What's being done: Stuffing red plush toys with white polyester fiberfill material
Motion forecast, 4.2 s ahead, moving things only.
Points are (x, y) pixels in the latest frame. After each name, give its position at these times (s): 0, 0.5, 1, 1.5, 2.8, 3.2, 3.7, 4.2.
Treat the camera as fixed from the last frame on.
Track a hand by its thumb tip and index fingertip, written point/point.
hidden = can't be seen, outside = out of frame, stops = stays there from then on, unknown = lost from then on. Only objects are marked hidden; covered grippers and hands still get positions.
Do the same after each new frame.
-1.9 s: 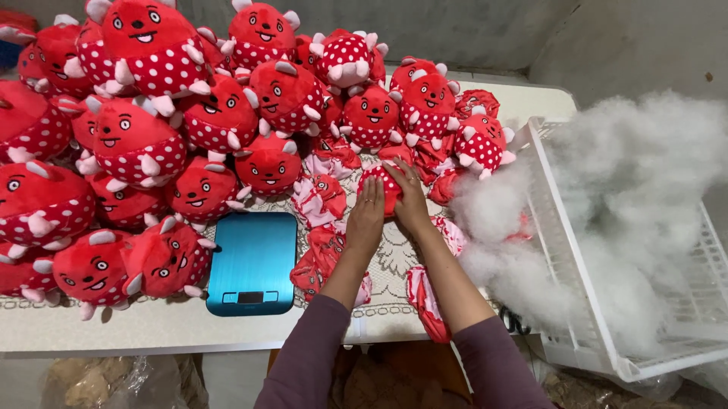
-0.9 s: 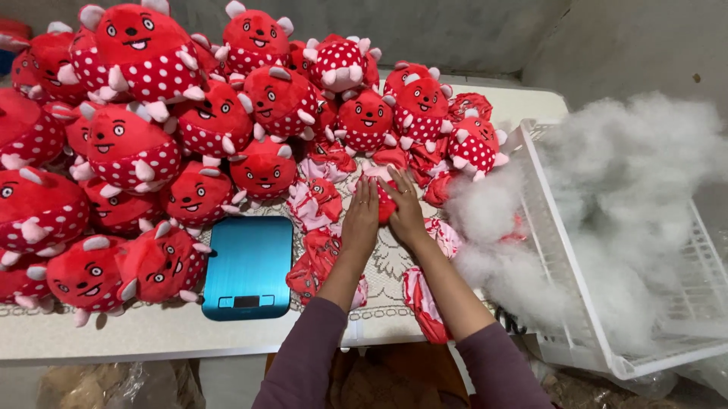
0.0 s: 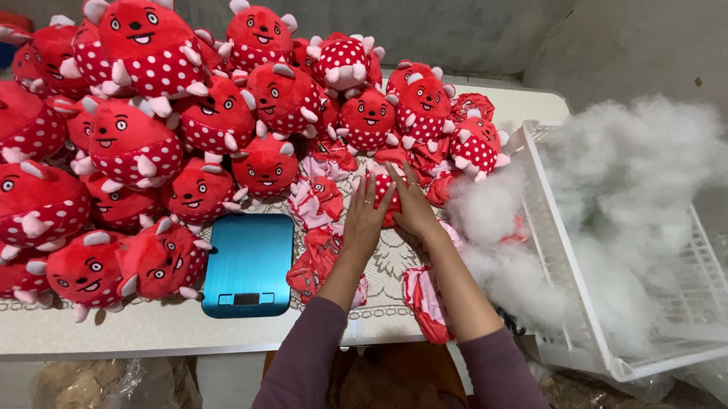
left hand: (381, 209)/(395, 184) (381, 211)/(393, 192) (375, 209)/(382, 183) (377, 209)/(385, 199) (372, 204)/(374, 183) (378, 208)/(385, 193) (377, 207)/(381, 196) (386, 205)/(370, 175)
right hand: (396, 216)/(386, 162) (397, 193)/(390, 171) (400, 204)/(394, 188) (392, 203)/(387, 191) (394, 203)/(392, 199) stops

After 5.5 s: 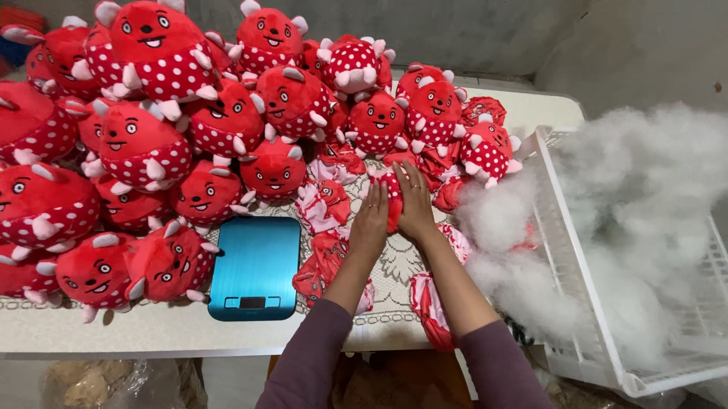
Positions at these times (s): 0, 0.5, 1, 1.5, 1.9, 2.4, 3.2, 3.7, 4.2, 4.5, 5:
right hand: (392, 195)/(393, 162) (406, 194)/(384, 162) (392, 206)/(391, 161) (398, 189)/(388, 165) (396, 206)/(390, 171) (398, 200)/(402, 168) (400, 208)/(397, 202) (405, 208)/(398, 196) (402, 206)/(394, 195) (405, 214)/(412, 172) (406, 206)/(399, 204)

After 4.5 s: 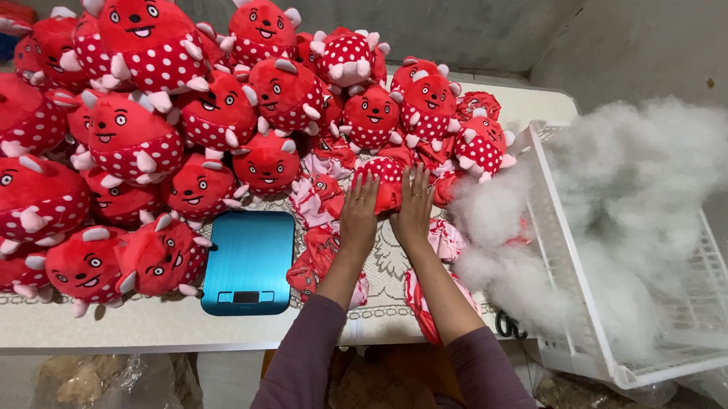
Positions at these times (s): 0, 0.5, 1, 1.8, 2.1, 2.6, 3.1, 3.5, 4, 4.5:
small tuft of white fiberfill: hidden hidden hidden hidden hidden hidden hidden hidden (496, 202) (480, 192)
left hand: (374, 201)/(378, 176) (375, 199)/(378, 177) (380, 209)/(379, 187) (377, 203)/(380, 194) (376, 204)/(382, 181) (374, 201)/(378, 179) (376, 200)/(383, 177) (387, 214)/(378, 186) (409, 208)/(398, 170) (457, 217)/(456, 206)
right hand: (400, 208)/(407, 166) (401, 201)/(394, 198) (390, 198)/(390, 193) (393, 198)/(389, 196) (396, 206)/(384, 179) (396, 209)/(385, 176) (398, 203)/(388, 173) (395, 212)/(388, 182) (432, 206)/(437, 178) (465, 207)/(458, 199)

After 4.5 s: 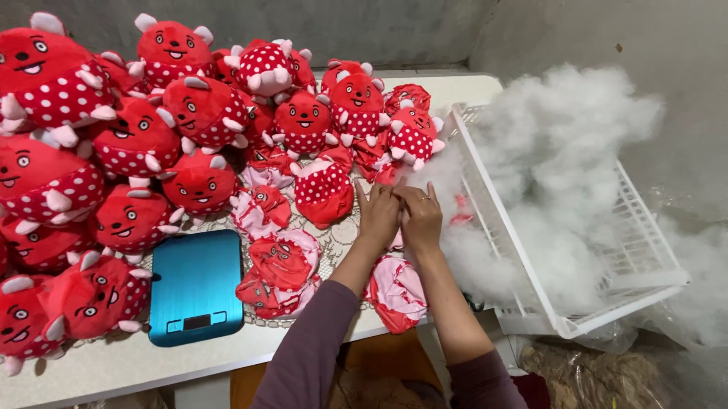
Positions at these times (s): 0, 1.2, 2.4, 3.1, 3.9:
small tuft of white fiberfill: (416, 182) (406, 190) (401, 191) (397, 195) (372, 206)
left hand: (402, 209)/(400, 199) (385, 192)/(388, 187) (391, 196)/(397, 174) (381, 192)/(381, 186) (371, 185)/(360, 190)
right hand: (404, 199)/(395, 192) (421, 214)/(427, 191) (401, 198)/(395, 190) (425, 190)/(420, 187) (369, 208)/(368, 177)

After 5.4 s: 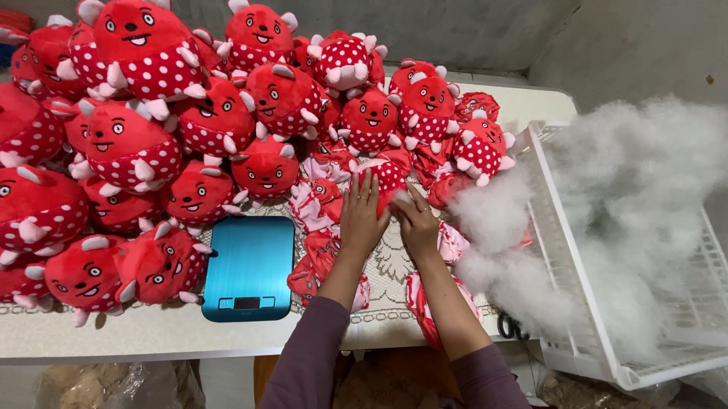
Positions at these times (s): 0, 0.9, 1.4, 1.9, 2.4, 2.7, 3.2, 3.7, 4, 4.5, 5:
red polka-dot plush toy: (381, 184) (379, 184) (375, 181) (377, 182) (367, 180) (369, 181) (366, 176) (374, 180) (372, 178) (379, 176) (382, 177)
right hand: (397, 203)/(393, 199) (386, 218)/(381, 205) (384, 181)/(385, 183) (392, 191)/(382, 176) (383, 161)/(380, 164) (381, 174)/(377, 164) (378, 173)/(377, 163) (388, 199)/(375, 163) (390, 183)/(386, 172) (387, 196)/(378, 166) (395, 202)/(394, 177)

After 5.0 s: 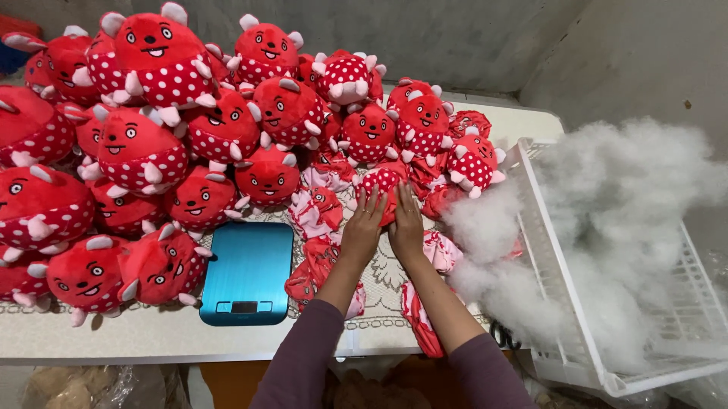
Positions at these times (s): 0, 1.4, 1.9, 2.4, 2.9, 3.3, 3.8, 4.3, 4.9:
left hand: (378, 225)/(387, 194) (376, 216)/(385, 198) (374, 218)/(385, 207) (379, 220)/(389, 206) (380, 218)/(384, 203) (375, 216)/(379, 193) (370, 215)/(373, 190) (368, 213)/(374, 187) (372, 215)/(380, 191)
right hand: (394, 213)/(393, 189) (392, 215)/(387, 206) (397, 221)/(387, 197) (395, 212)/(393, 209) (393, 218)/(386, 189) (393, 209)/(392, 210) (394, 209)/(388, 207) (397, 215)/(385, 193) (395, 215)/(382, 192)

